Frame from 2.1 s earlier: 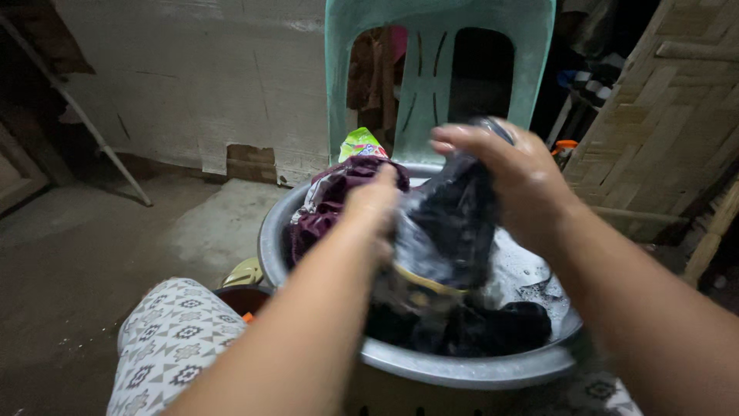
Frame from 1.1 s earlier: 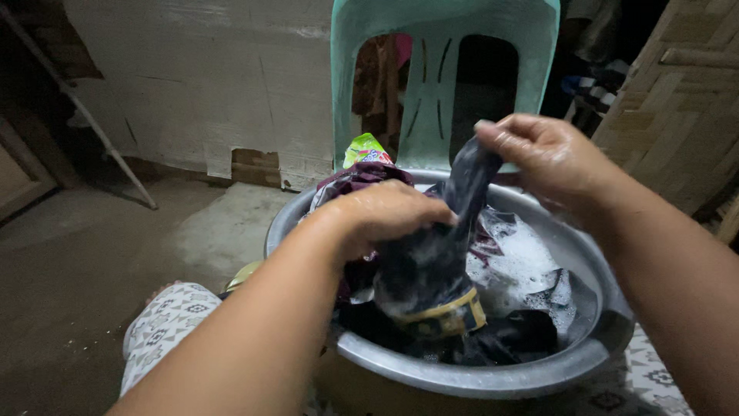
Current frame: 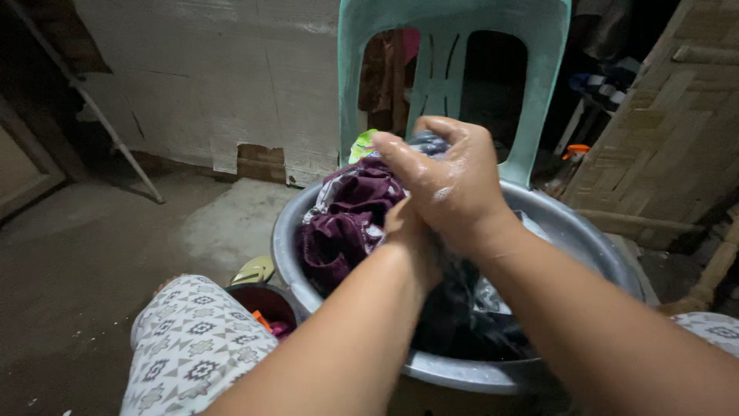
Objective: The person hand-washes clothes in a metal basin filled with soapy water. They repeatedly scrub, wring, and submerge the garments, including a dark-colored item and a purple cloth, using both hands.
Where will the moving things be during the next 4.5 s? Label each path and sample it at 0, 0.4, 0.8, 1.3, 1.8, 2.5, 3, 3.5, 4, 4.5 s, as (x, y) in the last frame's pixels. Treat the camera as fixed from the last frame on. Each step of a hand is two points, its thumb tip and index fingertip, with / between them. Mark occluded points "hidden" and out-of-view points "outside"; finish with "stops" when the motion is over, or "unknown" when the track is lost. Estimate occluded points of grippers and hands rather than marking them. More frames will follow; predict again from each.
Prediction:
dark underwear with yellow waistband: (453, 263) (464, 257) (442, 235) (443, 247) (455, 244) (479, 265) (490, 286) (492, 231) (473, 233) (477, 256)
left hand: (432, 178)/(457, 179) (472, 216)/(442, 229) (373, 129)/(397, 157) (402, 167)/(428, 189) (447, 158)/(458, 173) (447, 170)/(483, 177) (492, 286)/(467, 278) (452, 196)/(464, 213) (419, 140)/(428, 164) (457, 203)/(468, 210)
right hand: (383, 144)/(409, 171) (470, 149)/(472, 178) (483, 251)/(492, 236) (389, 138)/(412, 165) (469, 239)/(449, 191) (410, 145)/(434, 165) (489, 267)/(485, 257) (526, 169)/(516, 182) (499, 236)/(499, 228) (421, 148)/(438, 169)

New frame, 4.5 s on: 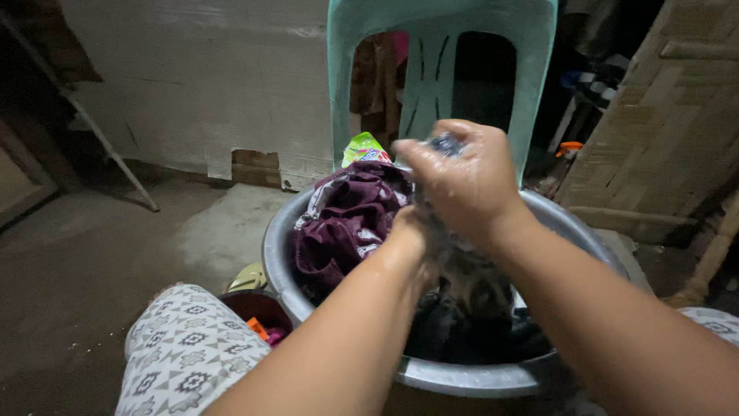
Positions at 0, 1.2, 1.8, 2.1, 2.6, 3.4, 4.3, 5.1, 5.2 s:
dark underwear with yellow waistband: (464, 257) (461, 266) (462, 253) (458, 240) (461, 246) (444, 225) (455, 210) (468, 253) (477, 253)
left hand: (444, 204)/(455, 211) (430, 174)/(462, 185) (440, 223)/(420, 206) (413, 172)/(418, 195) (450, 243)/(436, 241) (396, 171)/(429, 181) (412, 122)/(452, 141) (457, 193)/(474, 201) (470, 203)/(466, 212)
right hand: (403, 152)/(421, 171) (383, 145)/(406, 176) (480, 164)/(484, 196) (479, 148)/(481, 162) (479, 138)/(470, 138) (422, 116)/(421, 139) (463, 227)/(469, 192) (435, 152)/(458, 183) (459, 159)/(473, 182)

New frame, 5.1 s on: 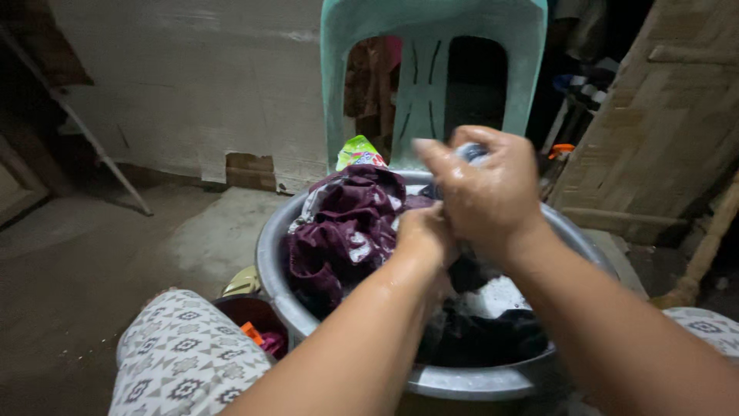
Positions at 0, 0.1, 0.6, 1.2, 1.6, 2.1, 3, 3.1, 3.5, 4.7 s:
dark underwear with yellow waistband: (464, 254) (472, 255) (448, 247) (461, 207) (460, 244) (490, 234) (481, 248) (477, 265) (480, 282) (469, 241)
left hand: (453, 195)/(470, 203) (466, 205)/(462, 214) (467, 230)/(445, 195) (412, 170)/(431, 194) (443, 179)/(447, 207) (461, 244)/(446, 249) (457, 197)/(451, 208) (470, 216)/(454, 228) (476, 295)/(447, 292) (462, 200)/(476, 216)
right hand: (430, 155)/(453, 185) (454, 161)/(468, 184) (482, 212)/(474, 221) (480, 111)/(473, 126) (462, 159)/(474, 167) (501, 179)/(495, 193) (468, 142)/(475, 166) (472, 200)/(483, 204) (478, 245)/(474, 247) (454, 145)/(460, 159)

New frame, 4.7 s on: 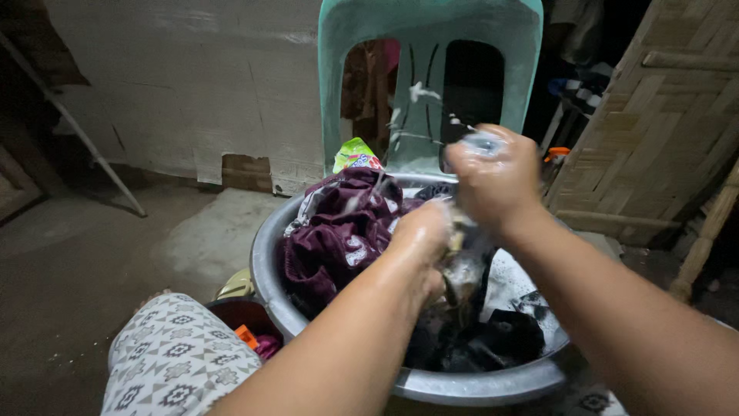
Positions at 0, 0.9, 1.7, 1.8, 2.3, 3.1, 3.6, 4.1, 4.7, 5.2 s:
dark underwear with yellow waistband: (468, 245) (481, 224) (427, 219) (441, 230) (468, 261) (488, 212) (453, 220) (455, 251) (463, 286) (526, 178)
left hand: (461, 203)/(475, 220) (454, 174)/(459, 190) (352, 174)/(377, 178) (363, 195)/(386, 201) (437, 206)/(452, 215) (437, 234)/(444, 235) (407, 166)/(442, 190) (446, 189)/(458, 202) (458, 321)/(439, 307) (478, 202)/(478, 205)
right hand: (453, 150)/(459, 163) (550, 102)/(521, 145) (483, 203)/(464, 213) (482, 173)/(470, 182) (438, 162)/(447, 176) (532, 132)/(494, 139) (463, 157)/(464, 159) (447, 146)/(455, 168) (464, 299)/(464, 291) (610, 60)/(577, 85)

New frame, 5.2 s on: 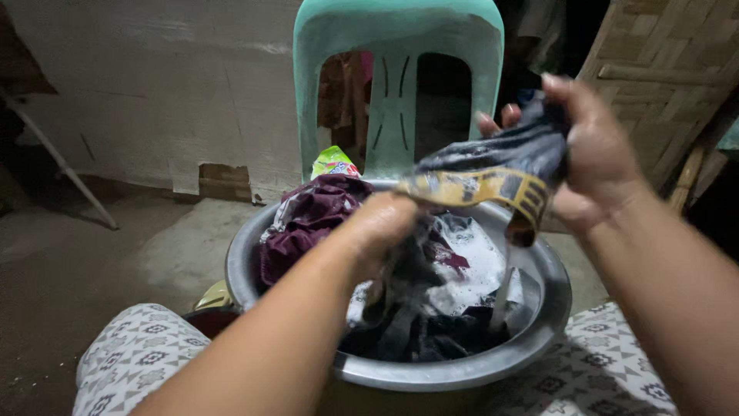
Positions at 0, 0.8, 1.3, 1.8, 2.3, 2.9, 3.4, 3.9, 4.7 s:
dark underwear with yellow waistband: (485, 179) (438, 214) (467, 199) (472, 206) (473, 209) (457, 219) (443, 228) (441, 251) hidden
left hand: (443, 203)/(445, 206) (424, 140)/(415, 130) (462, 116)/(466, 125) (502, 207)/(471, 182) (488, 203)/(474, 196) (466, 188)/(457, 193) (447, 122)/(456, 183) (483, 198)/(463, 203) (435, 182)/(437, 190)
right hand: (549, 73)/(526, 95) (427, 209)/(408, 228) (444, 181)/(405, 197) (473, 182)/(428, 187) (460, 193)/(432, 202) (450, 188)/(418, 209) (423, 227)/(401, 208) (404, 256)/(402, 251) (395, 261)/(398, 242)

